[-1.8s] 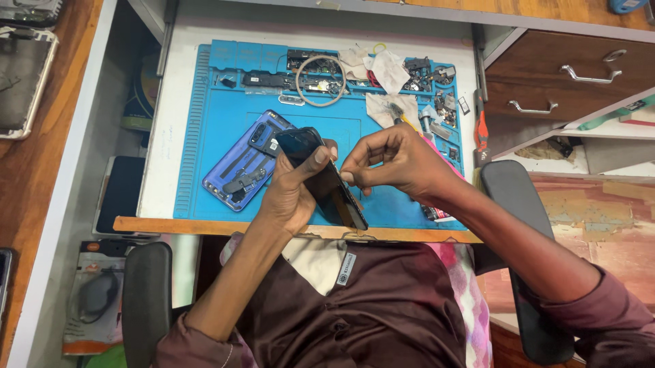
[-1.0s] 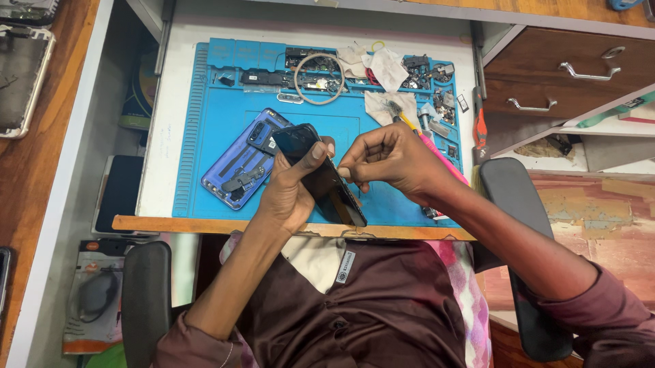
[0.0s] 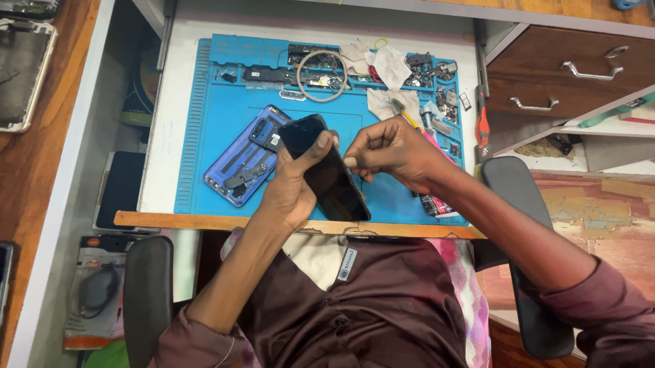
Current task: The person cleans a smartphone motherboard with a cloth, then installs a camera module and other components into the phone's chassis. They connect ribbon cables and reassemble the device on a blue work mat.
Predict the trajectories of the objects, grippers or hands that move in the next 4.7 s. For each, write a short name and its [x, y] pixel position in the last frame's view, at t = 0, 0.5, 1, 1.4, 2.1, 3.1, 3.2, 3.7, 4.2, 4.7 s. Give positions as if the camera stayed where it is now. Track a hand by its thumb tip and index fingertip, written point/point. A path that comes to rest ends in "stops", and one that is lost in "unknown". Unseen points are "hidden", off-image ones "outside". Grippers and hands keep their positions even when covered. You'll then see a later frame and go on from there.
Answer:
black smartphone with open back: [325, 170] [327, 164] [325, 166] [316, 162] [333, 134] [352, 152] [351, 155] [350, 161] [351, 167] [349, 168]
left hand: [325, 139]/[320, 137] [329, 133]/[317, 123] [328, 136]/[319, 125] [292, 133]/[303, 120] [282, 119]/[291, 96] [253, 107]/[238, 86] [255, 116]/[235, 91] [285, 163]/[269, 118] [340, 209]/[342, 171] [267, 140]/[279, 108]
right hand: [344, 162]/[342, 162] [341, 148]/[337, 149] [338, 153]/[338, 155] [332, 171]/[313, 165] [356, 159]/[335, 134] [343, 112]/[345, 116] [340, 116]/[344, 121] [342, 129]/[341, 105] [343, 137]/[344, 109] [347, 131]/[349, 102]

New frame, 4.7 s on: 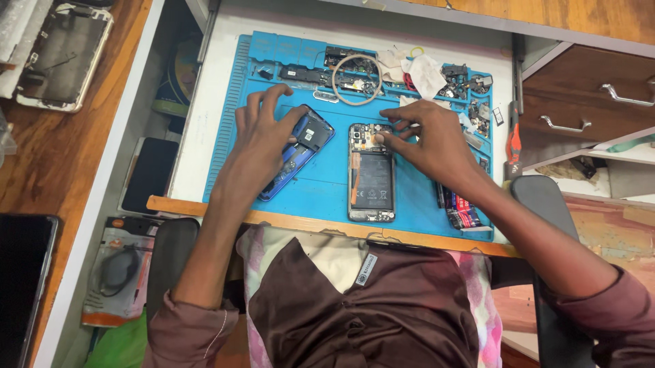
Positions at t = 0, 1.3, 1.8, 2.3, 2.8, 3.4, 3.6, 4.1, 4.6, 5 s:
black smartphone with open back: [372, 173] [368, 173] [368, 173] [369, 179] [372, 185] [371, 187] [373, 185] [375, 188] [370, 188] [367, 188]
black motherboard cover with camera lens: [310, 131] [375, 137] [374, 137] [378, 135] [381, 129] [382, 124] [387, 116] [388, 118] [381, 119] [375, 124]
left hand: [292, 139]/[308, 108] [351, 169]/[349, 140] [351, 167]/[352, 144] [357, 144]/[352, 126] [360, 138]/[361, 134] [360, 141]/[358, 133] [362, 148]/[359, 130] [364, 155]/[356, 133] [358, 147]/[351, 132] [355, 145]/[349, 136]
right hand: [373, 136]/[378, 108] [381, 156]/[372, 121] [379, 150]/[369, 120] [383, 146]/[382, 127] [396, 137]/[383, 136] [390, 140]/[378, 138] [384, 149]/[381, 136] [383, 154]/[380, 145] [388, 149]/[377, 140] [383, 160]/[376, 139]

